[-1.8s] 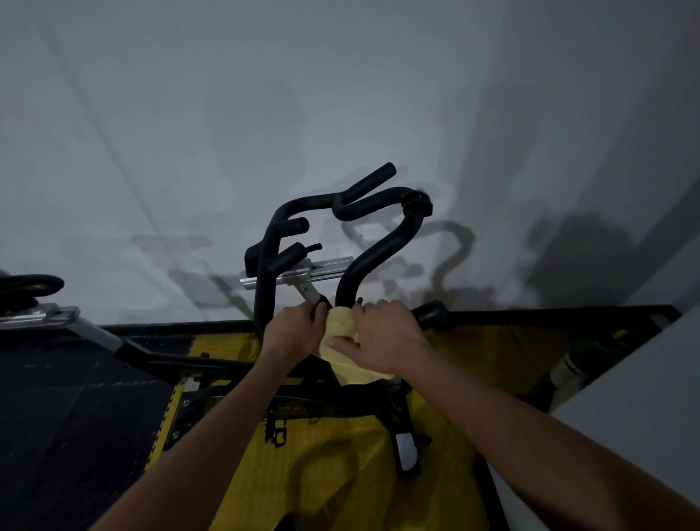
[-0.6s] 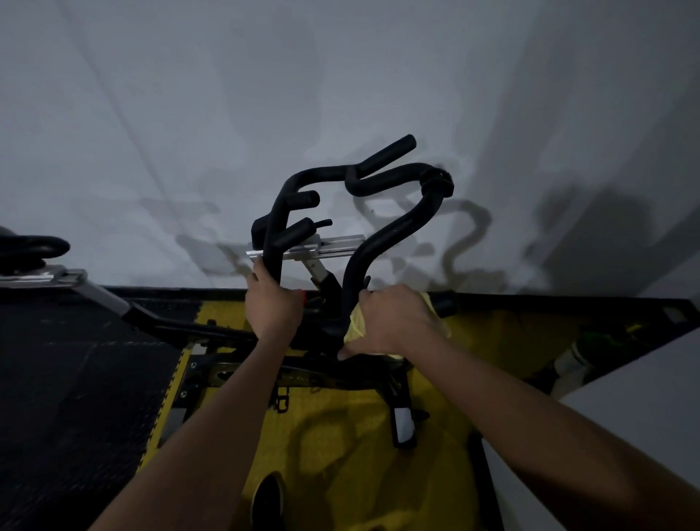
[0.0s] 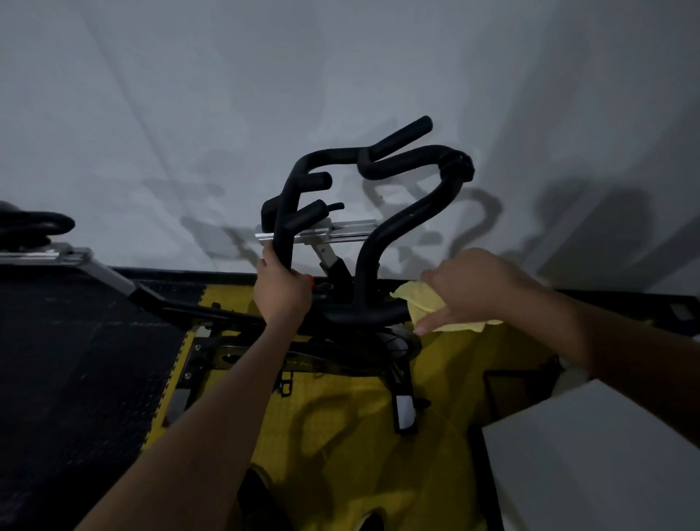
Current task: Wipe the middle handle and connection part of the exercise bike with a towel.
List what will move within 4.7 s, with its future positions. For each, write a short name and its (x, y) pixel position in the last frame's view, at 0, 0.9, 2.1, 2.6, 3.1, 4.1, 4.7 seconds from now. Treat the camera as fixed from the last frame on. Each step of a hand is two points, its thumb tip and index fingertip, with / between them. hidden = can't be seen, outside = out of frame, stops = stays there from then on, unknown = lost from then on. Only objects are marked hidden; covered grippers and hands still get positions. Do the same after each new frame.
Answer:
yellow towel: (433, 308) (449, 306) (379, 303) (431, 195) (380, 225) (392, 224) (348, 289)
right hand: (417, 333)/(428, 279) (422, 322)/(429, 273) (352, 254)/(383, 273) (396, 182)/(416, 186) (329, 229)/(360, 240) (330, 232)/(359, 250) (318, 259)/(336, 291)

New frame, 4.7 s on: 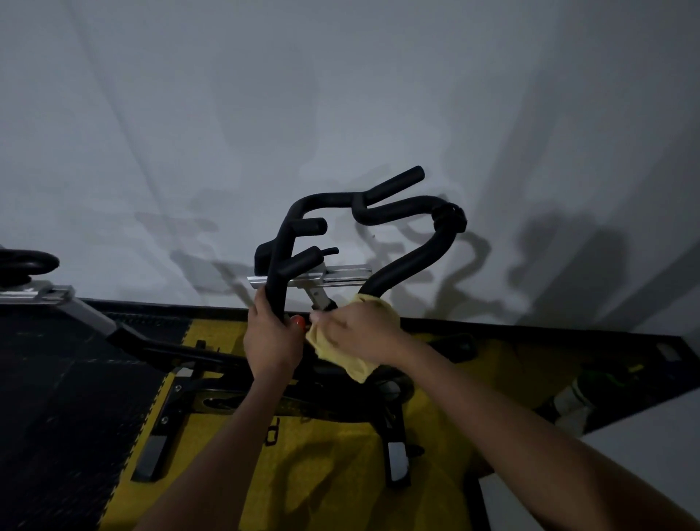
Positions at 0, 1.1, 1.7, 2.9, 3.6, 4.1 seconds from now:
yellow towel: (343, 343) (419, 235) (399, 284) (396, 288) (346, 334) (343, 349)
right hand: (314, 311)/(331, 344) (399, 162)/(421, 191) (378, 261)/(412, 255) (375, 249)/(400, 253) (324, 326)/(329, 322) (340, 309)/(349, 322)

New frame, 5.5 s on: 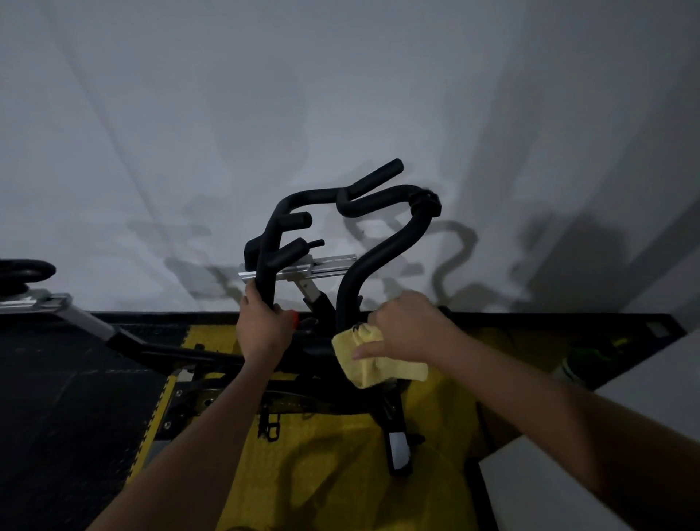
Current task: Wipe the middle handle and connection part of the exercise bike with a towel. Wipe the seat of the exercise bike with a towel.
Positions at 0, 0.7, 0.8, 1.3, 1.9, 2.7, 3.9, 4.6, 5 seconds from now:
yellow towel: (373, 358) (349, 355) (344, 328) (328, 332) (323, 342) (122, 282) outside outside outside
left hand: (279, 313)/(261, 284) (276, 292)/(257, 281) (276, 292)/(257, 281) (256, 289)/(264, 291) (265, 288)/(267, 289) (68, 275)/(69, 306) outside outside outside
right hand: (351, 351)/(386, 328) (353, 333)/(366, 329) (344, 297)/(361, 311) (304, 343)/(322, 335) (299, 344)/(310, 336) (102, 237)/(123, 261) outside outside outside

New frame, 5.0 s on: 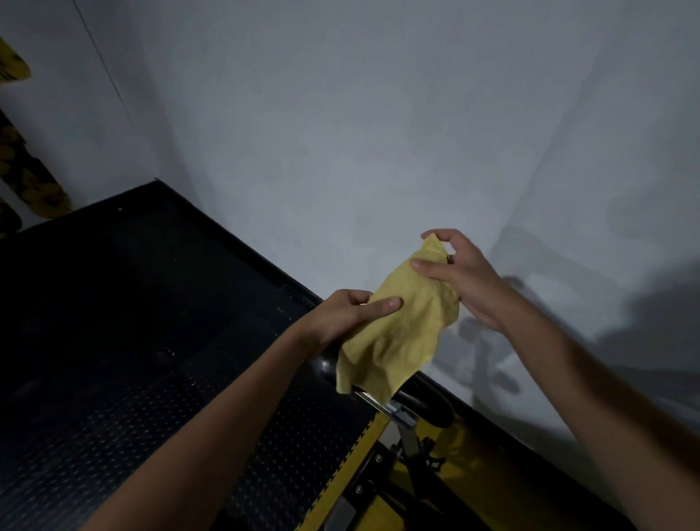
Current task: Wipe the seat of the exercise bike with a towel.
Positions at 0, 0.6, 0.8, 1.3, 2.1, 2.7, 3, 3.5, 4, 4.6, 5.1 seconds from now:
yellow towel: (398, 321) (380, 308) (387, 328) (388, 330) (364, 360) (339, 338) (374, 371) (357, 352) (394, 388) (364, 361) (348, 346)
left hand: (400, 302)/(391, 319) (388, 278)/(349, 263) (370, 286)/(357, 274) (364, 300)/(353, 307) (328, 319)/(329, 334) (313, 335)/(325, 349) (312, 336)/(322, 349) (313, 335)/(321, 347) (313, 337)/(319, 349) (312, 336)/(320, 346) (318, 337)/(329, 349)
right hand: (410, 263)/(419, 237) (403, 302)/(415, 270) (404, 311)/(411, 267) (406, 296)/(406, 287) (358, 350)/(361, 321) (333, 318)/(332, 317) (376, 366)/(374, 335) (350, 344)/(358, 315) (403, 401)/(391, 360) (360, 366)/(349, 336) (337, 339)/(331, 317)

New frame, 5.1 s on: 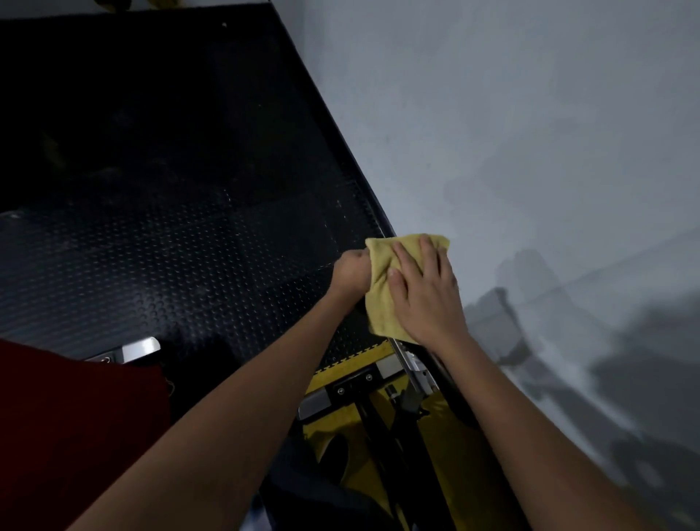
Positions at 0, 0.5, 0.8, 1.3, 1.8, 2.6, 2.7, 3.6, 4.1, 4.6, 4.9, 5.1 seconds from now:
yellow towel: (402, 285) (417, 319) (407, 285) (422, 322) (436, 346) (426, 346) (417, 306) (413, 287) (406, 272) (419, 315) (417, 295) (431, 345)
left hand: (372, 257)/(378, 275) (395, 250)/(395, 259) (381, 249)/(380, 266) (391, 248)/(385, 273) (383, 244)/(387, 262) (382, 243)/(385, 261) (380, 242)/(382, 264) (378, 245)/(381, 266) (377, 243)/(380, 266) (379, 242)/(385, 261) stops
right hand: (394, 272)/(398, 243) (413, 319)/(416, 282) (404, 270)/(405, 242) (416, 315)/(423, 277) (440, 338)/(450, 295) (423, 346)/(435, 301) (407, 299)/(428, 263) (415, 277)/(432, 249) (407, 256)/(421, 234) (416, 308)/(435, 272) (419, 289)/(438, 257) (428, 351)/(444, 305)

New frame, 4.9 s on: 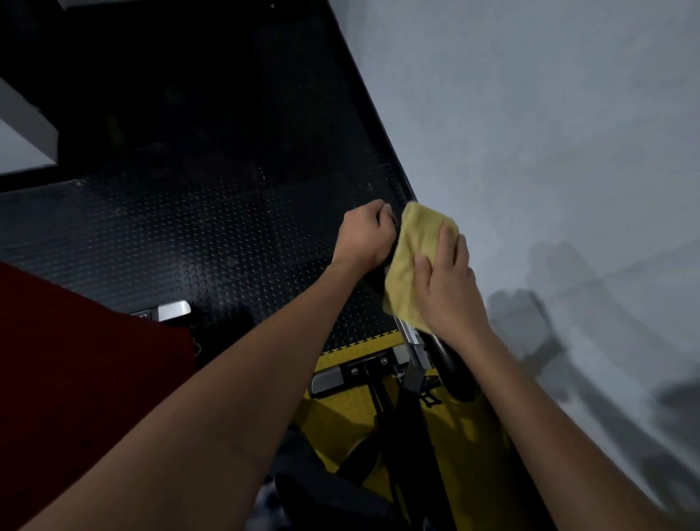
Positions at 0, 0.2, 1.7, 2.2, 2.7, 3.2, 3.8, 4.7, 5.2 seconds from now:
yellow towel: (419, 263) (425, 312) (416, 255) (418, 291) (420, 305) (418, 305) (416, 290) (430, 317) (426, 287)
left hand: (384, 206)/(388, 227) (384, 206)/(391, 225) (383, 207)/(388, 229) (384, 206)/(390, 226) (384, 205)/(392, 224) (384, 207)/(391, 226) (384, 206)/(391, 226) (388, 208)/(390, 225) (418, 205)/(408, 214)
right hand: (420, 254)/(446, 225) (419, 316)/(445, 273) (415, 243)/(444, 217) (410, 283)/(439, 244) (413, 307)/(433, 263) (416, 314)/(436, 270) (413, 289)/(438, 252) (439, 316)/(458, 282) (416, 271)/(443, 268)

